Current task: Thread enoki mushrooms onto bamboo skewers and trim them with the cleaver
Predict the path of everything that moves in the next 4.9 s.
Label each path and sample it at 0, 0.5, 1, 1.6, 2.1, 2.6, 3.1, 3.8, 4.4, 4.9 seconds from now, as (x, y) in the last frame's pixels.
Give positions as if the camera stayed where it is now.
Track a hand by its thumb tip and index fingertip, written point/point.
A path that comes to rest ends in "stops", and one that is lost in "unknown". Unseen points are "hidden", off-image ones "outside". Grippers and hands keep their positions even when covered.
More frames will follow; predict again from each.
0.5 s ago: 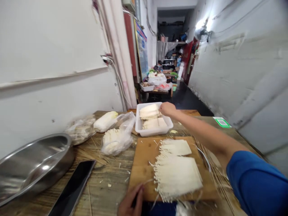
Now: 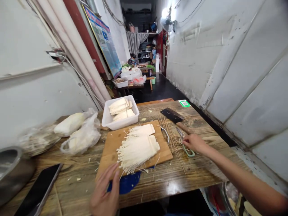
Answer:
fan-shaped enoki mushroom bunch: (137, 154) (137, 154) (137, 154) (136, 157) (110, 149) (120, 180) (132, 188) (136, 188) (135, 190) (136, 192)
thin bamboo skewer: hidden (196, 144) (182, 136) (171, 142) (150, 141) (126, 167) (161, 172) (166, 175) (166, 177) (166, 178)
left hand: (119, 174)/(118, 165) (154, 159)/(147, 136) (153, 158)/(145, 135) (145, 151)/(145, 149) (98, 140)/(96, 142) (99, 169)/(107, 157) (125, 178)/(128, 170) (136, 181)/(136, 173) (137, 181)/(137, 174) (137, 183)/(137, 175)
right hand: (183, 141)/(184, 144) (179, 146)/(181, 149) (189, 154)/(188, 151) (175, 161)/(169, 159) (158, 161)/(151, 153) (140, 170)/(127, 168) (176, 170)/(161, 168) (191, 178)/(171, 173) (192, 178)/(171, 175) (194, 180)/(172, 178)

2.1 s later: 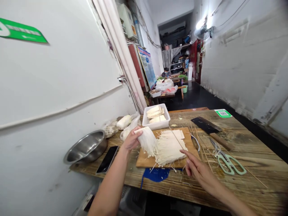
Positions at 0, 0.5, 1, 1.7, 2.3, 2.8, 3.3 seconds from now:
fan-shaped enoki mushroom bunch: (148, 141) (154, 164) (162, 172) (166, 174) (165, 175) (166, 176) (166, 177)
thin bamboo skewer: (179, 142) (160, 154) (188, 166) (192, 169) (192, 170) (192, 170) (192, 172)
left hand: (143, 132)/(141, 133) (144, 149)/(148, 144) (160, 160)/(161, 157) (167, 165)/(167, 161) (167, 165)/(167, 162) (168, 166)/(167, 162) (172, 168)/(169, 165)
right hand: (186, 160)/(179, 152) (170, 158)/(161, 154) (203, 169)/(187, 162) (218, 179)/(197, 168) (220, 179)/(197, 169) (221, 181)/(197, 170) (222, 183)/(199, 172)

